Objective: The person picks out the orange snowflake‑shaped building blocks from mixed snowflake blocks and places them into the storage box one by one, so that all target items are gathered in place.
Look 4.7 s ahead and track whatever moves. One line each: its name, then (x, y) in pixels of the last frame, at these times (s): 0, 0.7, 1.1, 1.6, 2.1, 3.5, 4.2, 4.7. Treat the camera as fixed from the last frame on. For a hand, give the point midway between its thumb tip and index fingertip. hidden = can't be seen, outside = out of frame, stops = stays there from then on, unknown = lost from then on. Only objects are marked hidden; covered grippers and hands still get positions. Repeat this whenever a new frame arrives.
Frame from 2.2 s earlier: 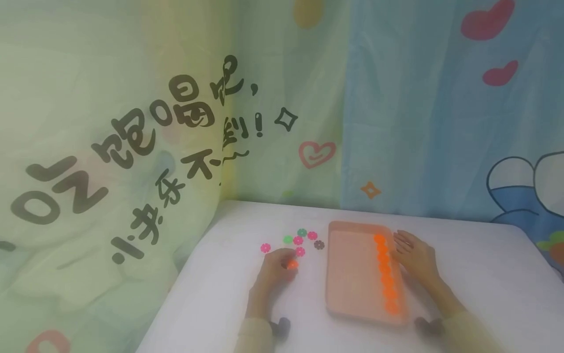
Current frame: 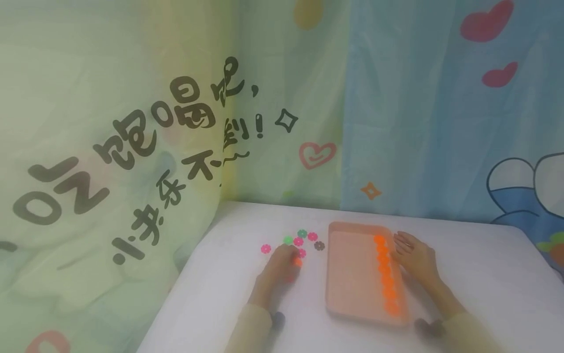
orange snowflake block: (298, 263) (298, 264) (305, 255) (325, 243) (349, 231) (373, 227) (367, 241) (368, 242)
left hand: (305, 258) (305, 262) (314, 251) (331, 240) (353, 229) (376, 225) (371, 235) (370, 237)

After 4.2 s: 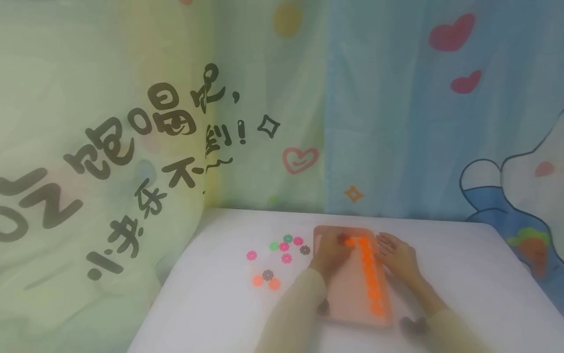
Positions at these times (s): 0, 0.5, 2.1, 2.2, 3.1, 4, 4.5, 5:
left hand: (354, 236) (354, 238) (350, 232) (351, 234) (354, 229) (320, 199) (274, 215) (262, 248)

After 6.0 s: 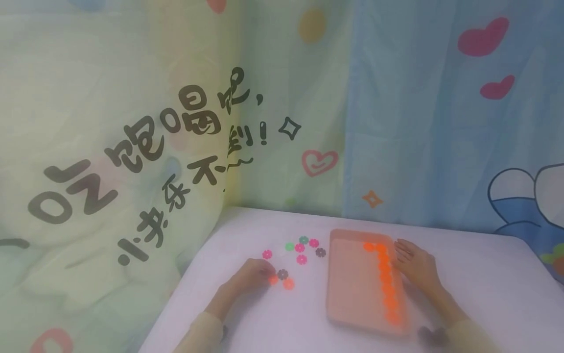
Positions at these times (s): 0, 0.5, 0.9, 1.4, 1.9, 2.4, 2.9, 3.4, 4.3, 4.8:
orange snowflake block: (273, 280) (274, 280) (275, 278) (276, 277) (275, 275) (279, 273) (299, 253) (331, 238) (372, 228) (373, 229)
left hand: (280, 272) (281, 273) (283, 269) (284, 271) (285, 271) (288, 268) (307, 251) (337, 239) (379, 227) (379, 226)

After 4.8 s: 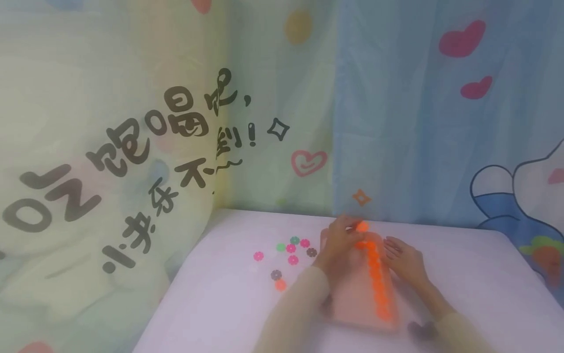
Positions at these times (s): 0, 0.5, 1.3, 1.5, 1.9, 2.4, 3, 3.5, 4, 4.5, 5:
orange snowflake block: (362, 227) (361, 236) (361, 247) (362, 248) (362, 252) stops
left hand: (368, 224) (365, 233) (366, 243) (366, 244) (365, 247) (364, 250) (364, 249) (363, 248) (363, 248) (364, 239) (362, 219)

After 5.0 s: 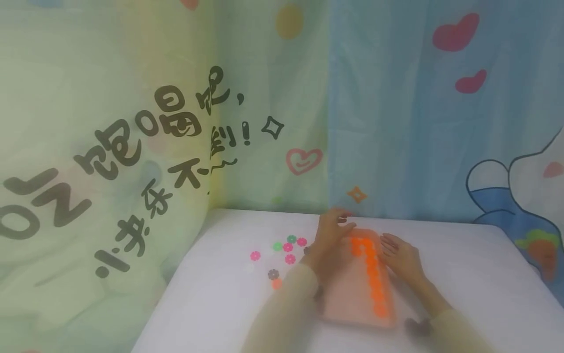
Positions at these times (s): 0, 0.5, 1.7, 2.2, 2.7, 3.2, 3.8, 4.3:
orange snowflake block: (277, 284) (277, 284) (277, 284) (279, 285) (279, 285) (281, 283) (291, 269) (313, 248)
left hand: (358, 217) (327, 214) (287, 264) (286, 274) (287, 276) (288, 277) (297, 262) (318, 243)

